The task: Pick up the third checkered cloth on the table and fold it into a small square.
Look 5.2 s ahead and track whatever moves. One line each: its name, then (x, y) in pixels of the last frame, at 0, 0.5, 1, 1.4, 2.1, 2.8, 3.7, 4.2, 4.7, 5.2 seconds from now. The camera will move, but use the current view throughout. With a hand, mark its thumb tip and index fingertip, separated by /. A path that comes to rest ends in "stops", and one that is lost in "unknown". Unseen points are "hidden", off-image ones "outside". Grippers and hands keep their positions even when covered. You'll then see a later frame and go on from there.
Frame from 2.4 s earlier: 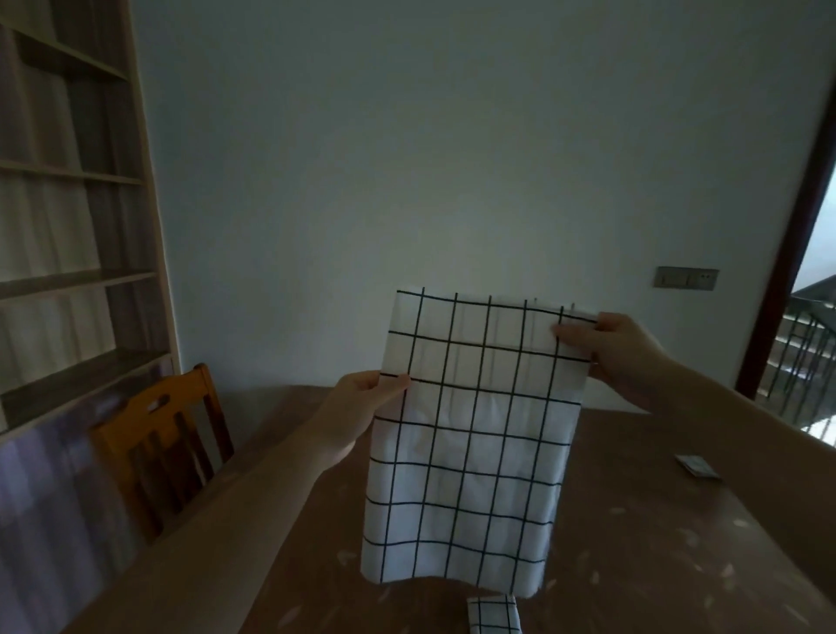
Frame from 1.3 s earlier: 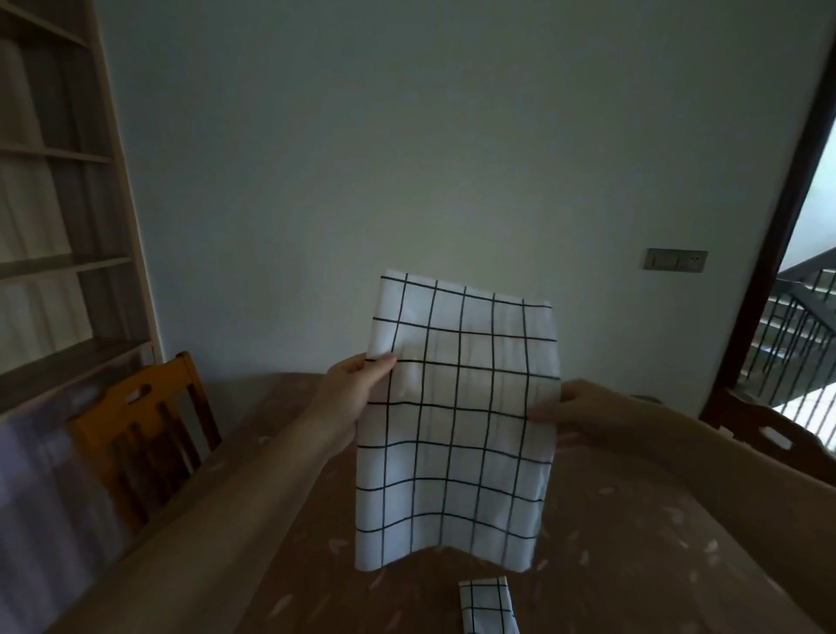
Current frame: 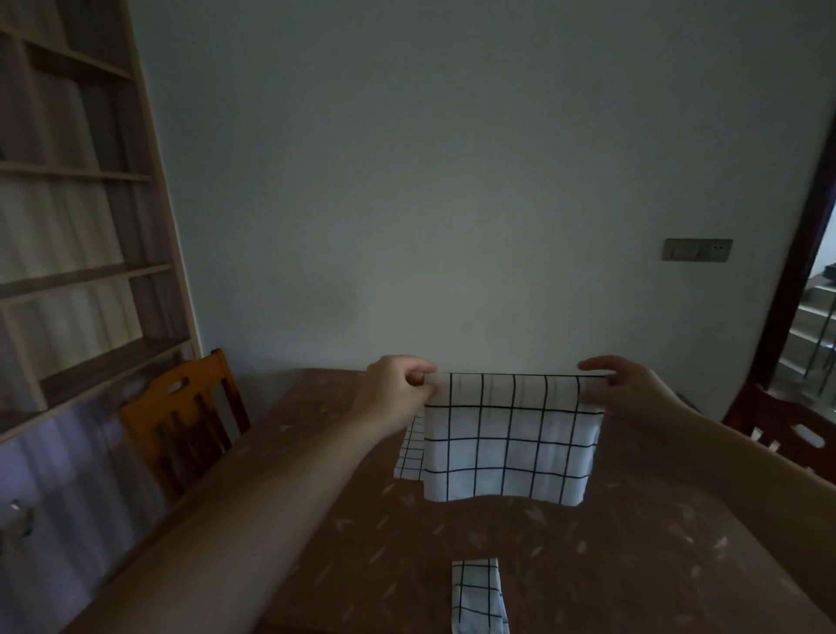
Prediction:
white checkered cloth: (509, 437) (561, 461) (589, 530) (577, 485) (556, 494) (628, 551) (544, 451) (525, 478) (585, 474) (612, 484)
left hand: (437, 384)/(435, 362) (514, 385)/(509, 400) (566, 458)/(552, 471) (528, 418)/(522, 428) (520, 388)/(483, 418) (608, 399)/(586, 430) (506, 335)/(502, 372) (556, 362)/(532, 379) (513, 384)/(499, 399) (522, 441)/(557, 440)
right hand: (578, 401)/(576, 374) (658, 434)/(645, 439) (599, 433)/(590, 430) (629, 406)/(626, 418) (632, 399)/(619, 415) (615, 373)/(610, 395) (627, 440)/(660, 477) (559, 468)/(558, 459) (621, 463)/(605, 459) (662, 447)/(654, 454)

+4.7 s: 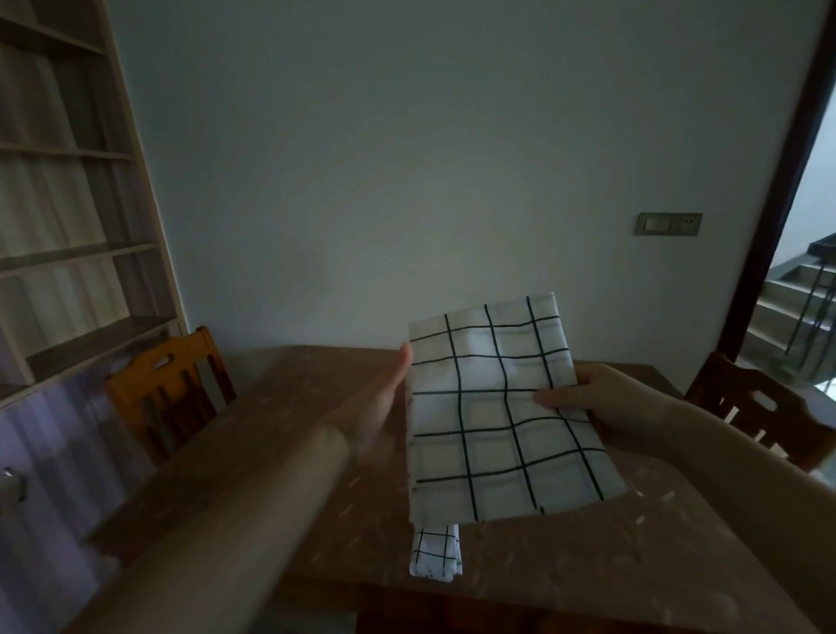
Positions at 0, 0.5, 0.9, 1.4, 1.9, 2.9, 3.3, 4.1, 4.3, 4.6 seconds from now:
white checkered cloth: (499, 412) (521, 420) (515, 405) (521, 408) (542, 397) (576, 464) (571, 452) (538, 421) (533, 438) (519, 425)
left hand: (425, 327)/(432, 350) (446, 385)/(472, 380) (432, 342)/(444, 356) (471, 380)/(473, 373) (484, 370)/(492, 373) (507, 381)/(525, 374) (515, 385)/(514, 394) (492, 369)/(488, 367) (509, 357)/(508, 350) (492, 355)/(493, 363)
right hand: (533, 402)/(523, 401) (572, 389)/(557, 391) (588, 385)/(577, 392) (602, 398)/(577, 417) (595, 363)/(583, 346) (537, 328)/(569, 372) (533, 316)/(561, 363) (558, 364)/(605, 396) (541, 375)/(579, 395) (576, 374)/(593, 392)

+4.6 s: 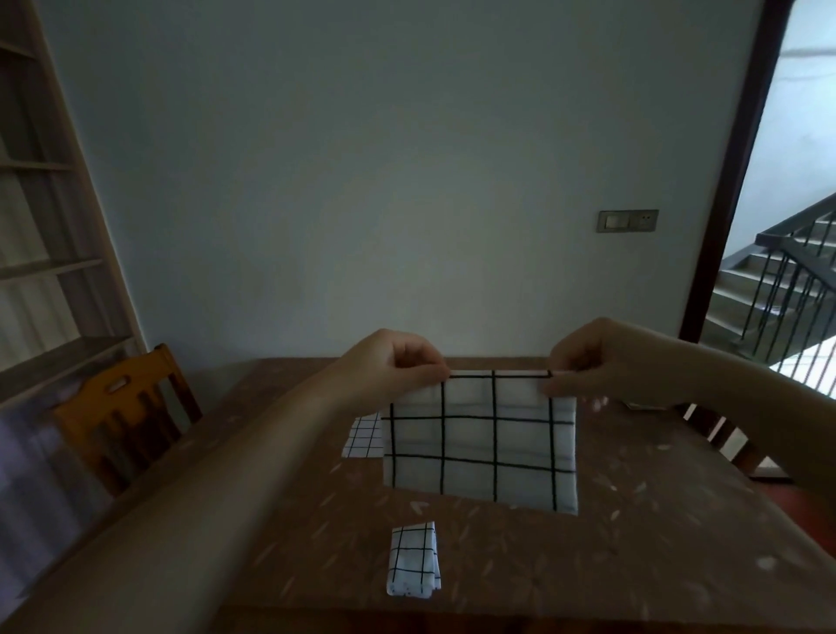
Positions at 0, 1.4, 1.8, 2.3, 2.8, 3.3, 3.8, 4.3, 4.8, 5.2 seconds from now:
white checkered cloth: (481, 439) (500, 434) (511, 401) (523, 373) (524, 401) (536, 445) (555, 433) (559, 453) (524, 420) (526, 379)
left hand: (451, 366)/(453, 375) (494, 387)/(467, 409) (475, 358)/(439, 406) (469, 377)/(484, 383) (477, 378)/(490, 401) (509, 400)/(504, 412) (513, 396)/(513, 393) (532, 387)/(512, 411) (500, 358)/(492, 384) (529, 414)/(533, 400)
right hand: (536, 384)/(553, 400) (541, 336)/(580, 373) (542, 381)/(504, 378) (563, 389)/(556, 385) (578, 375)/(560, 393) (515, 381)/(516, 402) (546, 351)/(541, 374) (539, 352)/(541, 390) (533, 353)/(558, 400) (560, 327)/(585, 385)

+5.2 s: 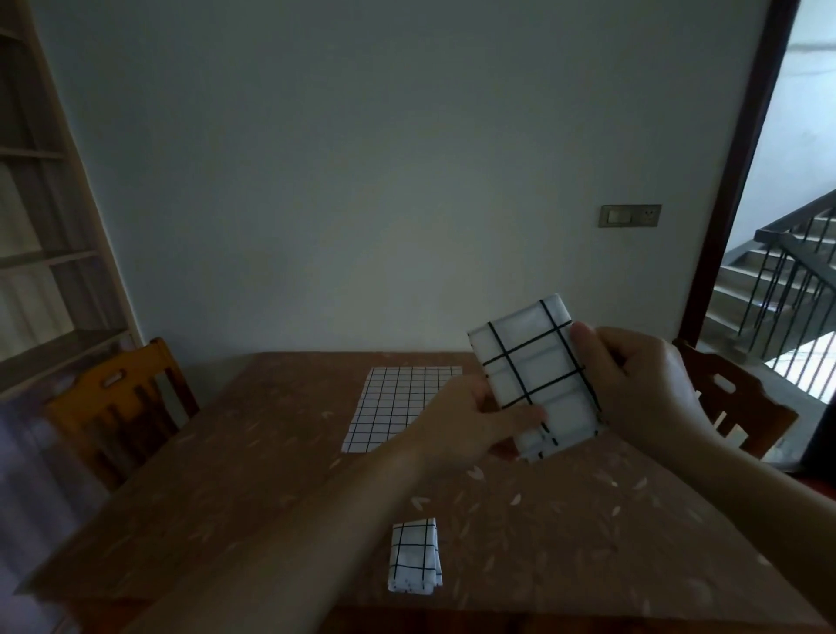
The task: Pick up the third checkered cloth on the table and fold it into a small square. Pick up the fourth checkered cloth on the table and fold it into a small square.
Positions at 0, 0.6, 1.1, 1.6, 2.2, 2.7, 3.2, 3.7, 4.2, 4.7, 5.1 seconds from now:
white checkered cloth: (537, 376) (580, 393) (536, 397) (559, 452) outside (782, 489) (700, 590) (666, 547) (670, 564) stops
left hand: (540, 413)/(544, 399) (555, 412)/(566, 439) (478, 328)/(496, 362) (489, 409)/(500, 439) outside (750, 497)/(742, 497) (698, 618)/(677, 602) (654, 560)/(646, 547) (660, 575)/(653, 563) (639, 545)/(620, 529) (501, 490)/(477, 454)
right hand: (574, 324)/(598, 383) (611, 305)/(631, 369) (550, 374)/(552, 428) (589, 434)/(582, 473) outside (810, 491)/(791, 480) (749, 617)/(744, 621) (700, 558)/(690, 555) (707, 580)/(693, 569) (689, 541)/(690, 533) (585, 479)/(585, 450)

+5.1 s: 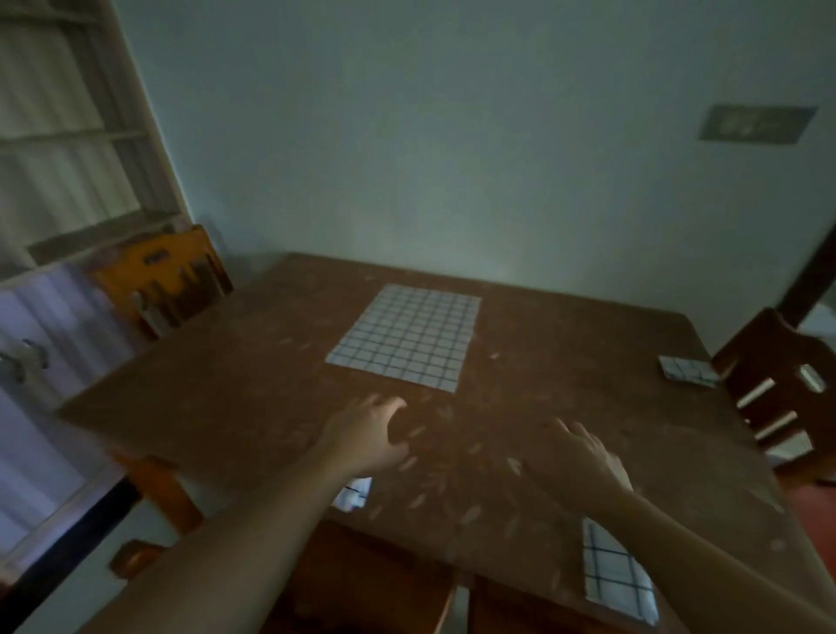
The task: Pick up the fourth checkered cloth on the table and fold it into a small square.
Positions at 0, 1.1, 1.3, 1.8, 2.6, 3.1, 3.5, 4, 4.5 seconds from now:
white checkered cloth: (413, 333) (413, 333) (413, 333) (413, 333) (382, 351) (323, 345) (272, 351) (160, 350) (86, 359)
left hand: (413, 443)/(407, 398) (275, 339)/(289, 320) (319, 344)/(331, 330) (381, 348)/(390, 319) (355, 349)/(369, 345) (325, 323)/(320, 335) (274, 302)/(274, 318) (125, 297)/(136, 304) (43, 291)/(32, 303)
right hand: (514, 456)/(537, 423) (333, 363)/(364, 351) (344, 368)/(374, 360) (389, 345)/(427, 332) (375, 354)/(374, 361) (320, 327)/(317, 325) (242, 313)/(268, 301) (146, 286)/(139, 290) (85, 242)/(107, 226)

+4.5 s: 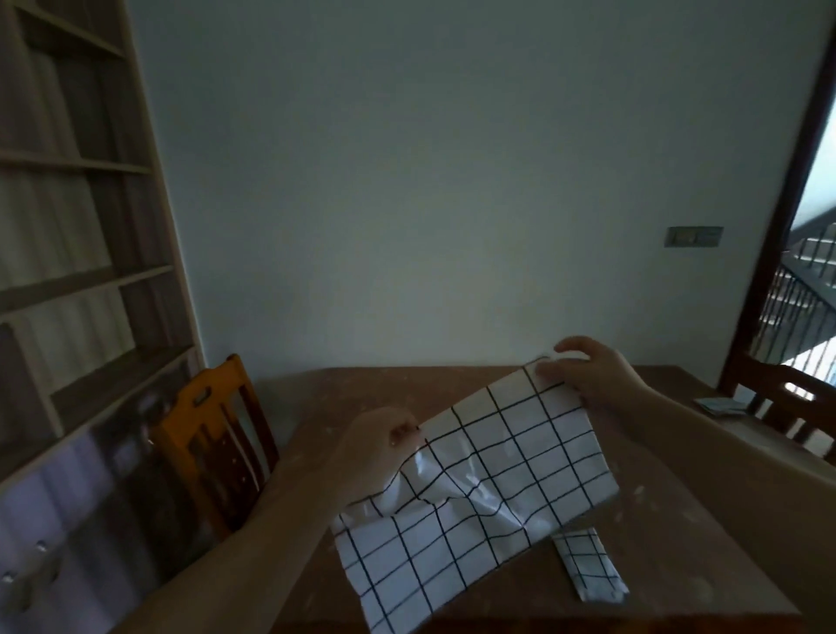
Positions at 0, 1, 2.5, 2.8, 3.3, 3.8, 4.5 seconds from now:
white checkered cloth: (473, 490) (512, 480) (462, 465) (459, 465) (454, 494) (514, 460) (487, 420)
left hand: (420, 430)/(415, 444) (457, 359)/(457, 363) (392, 358)/(398, 363) (386, 358)/(391, 365) (457, 367)/(449, 385) (406, 424)/(395, 450) (355, 338)/(359, 339)
right hand: (535, 370)/(543, 355) (563, 414)/(545, 413) (524, 342)/(523, 359) (526, 339)/(520, 360) (427, 341)/(420, 348) (545, 256)/(535, 266) (615, 317)/(603, 323)

